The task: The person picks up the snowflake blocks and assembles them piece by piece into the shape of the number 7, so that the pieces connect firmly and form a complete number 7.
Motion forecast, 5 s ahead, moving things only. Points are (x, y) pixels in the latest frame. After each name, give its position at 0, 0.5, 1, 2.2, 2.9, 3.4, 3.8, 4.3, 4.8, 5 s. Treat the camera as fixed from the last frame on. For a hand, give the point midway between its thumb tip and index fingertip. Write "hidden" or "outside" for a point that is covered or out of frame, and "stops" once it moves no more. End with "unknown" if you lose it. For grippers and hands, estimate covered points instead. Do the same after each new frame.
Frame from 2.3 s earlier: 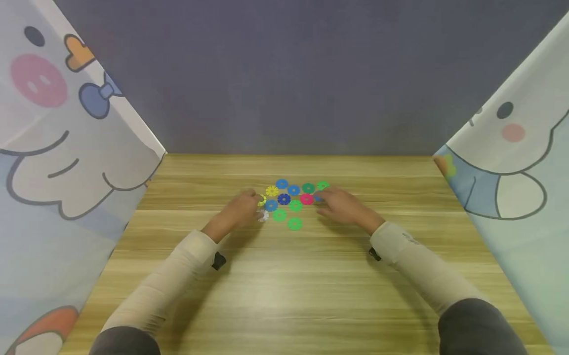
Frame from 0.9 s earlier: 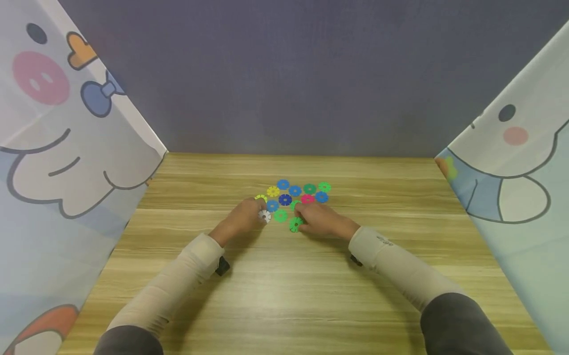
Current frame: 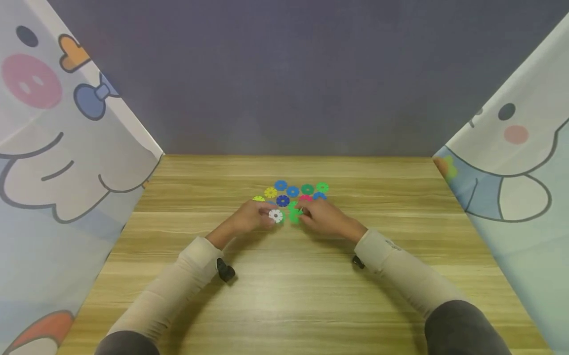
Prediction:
white snowflake block: (276, 215) (283, 211) (285, 209) (287, 209) (287, 207) (286, 209) (283, 210) (285, 205) (279, 206) (278, 207)
left hand: (275, 217) (283, 212) (284, 211) (285, 212) (286, 209) (285, 209) (282, 211) (286, 205) (280, 207) (278, 208)
right hand: (297, 216) (298, 210) (300, 213) (300, 215) (299, 211) (296, 212) (292, 214) (294, 208) (304, 198) (311, 187)

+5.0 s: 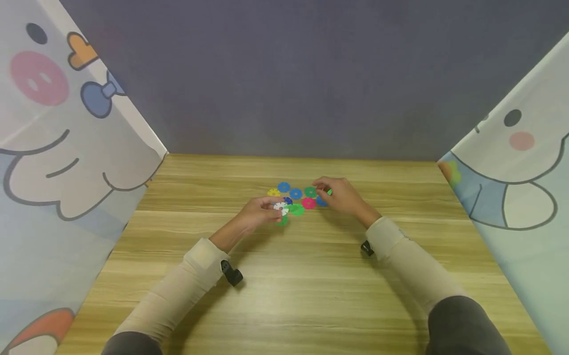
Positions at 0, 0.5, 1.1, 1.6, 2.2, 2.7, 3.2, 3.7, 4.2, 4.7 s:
blue snowflake block: (322, 201) (322, 201) (323, 203) (324, 200) (324, 204) (318, 207) (317, 210) (315, 210) stops
right hand: (314, 189) (323, 192) (322, 202) (325, 201) (323, 202) (317, 206) (315, 208) (311, 208) stops

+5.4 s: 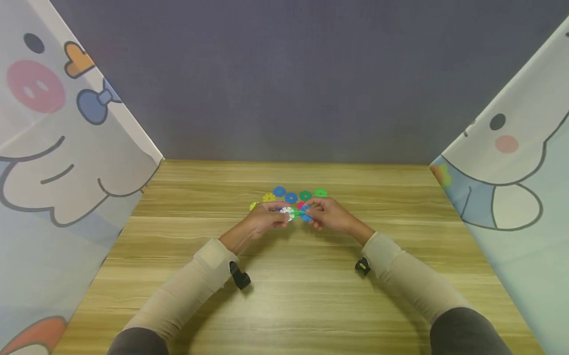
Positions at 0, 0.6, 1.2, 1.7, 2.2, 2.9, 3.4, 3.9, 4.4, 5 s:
light green snowflake block: (321, 193) (321, 193) (321, 193) (318, 193) (319, 192) (323, 192) (321, 194) (318, 201) (316, 206) (315, 208)
right hand: (304, 213) (310, 197) (317, 187) (321, 190) (323, 193) (326, 194) (323, 196) (320, 203) (318, 213) (315, 214)

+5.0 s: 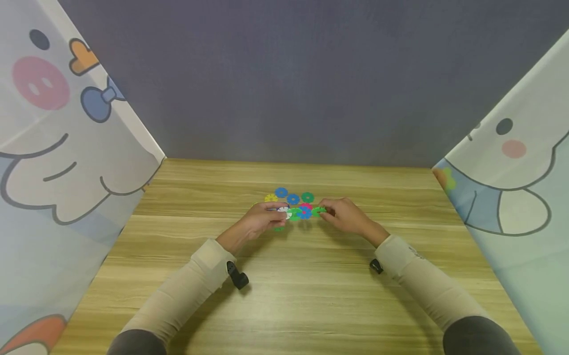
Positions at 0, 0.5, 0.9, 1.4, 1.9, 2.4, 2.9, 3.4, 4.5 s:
blue snowflake block: (305, 213) (306, 214) (306, 215) (304, 215) (303, 217) (302, 219) (298, 218) (296, 218) (286, 218)
light green snowflake block: (319, 210) (318, 211) (316, 212) (314, 213) (312, 215) (311, 216) (307, 215) (304, 216) (296, 215)
left hand: (286, 214) (286, 214) (288, 215) (285, 216) (285, 217) (287, 218) (299, 220) (302, 221) (291, 221)
right hand: (318, 216) (318, 217) (316, 218) (312, 217) (312, 219) (313, 224) (308, 222) (305, 222) (306, 208)

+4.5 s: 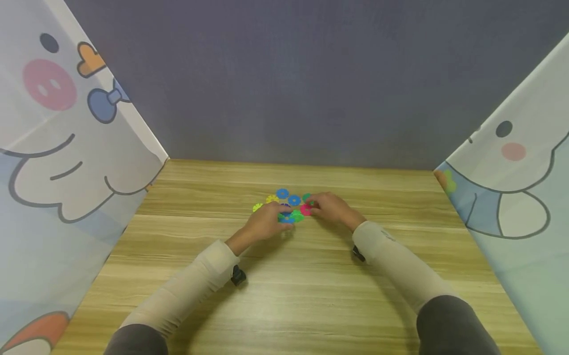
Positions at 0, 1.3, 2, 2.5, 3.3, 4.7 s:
white snowflake block: hidden hidden hidden hidden (279, 240) (287, 256)
light green snowflake block: hidden hidden hidden hidden (286, 232) (289, 246)
blue snowflake block: (287, 219) (288, 219) (289, 217) (291, 218) (293, 224) (290, 235)
pink snowflake block: (306, 210) (311, 215) (308, 216) (306, 215) (305, 212) (294, 216)
right hand: (307, 209) (310, 216) (308, 216) (306, 216) (303, 208) (305, 195)

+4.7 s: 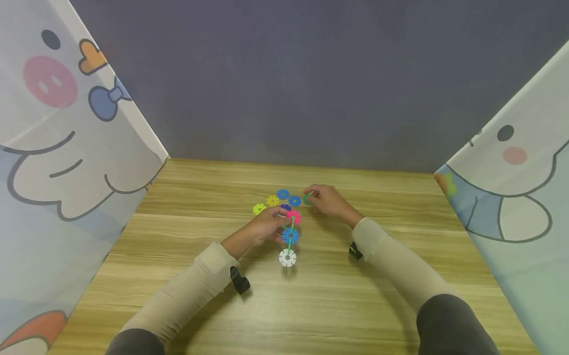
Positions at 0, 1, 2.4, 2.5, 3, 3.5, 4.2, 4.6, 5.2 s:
dark green snowflake block: (308, 199) (310, 200) (309, 211) (308, 213) (307, 215) stops
right hand: (305, 196) (310, 200) (309, 219) (308, 220) (307, 222) (307, 225) (306, 223) (301, 221) (297, 220)

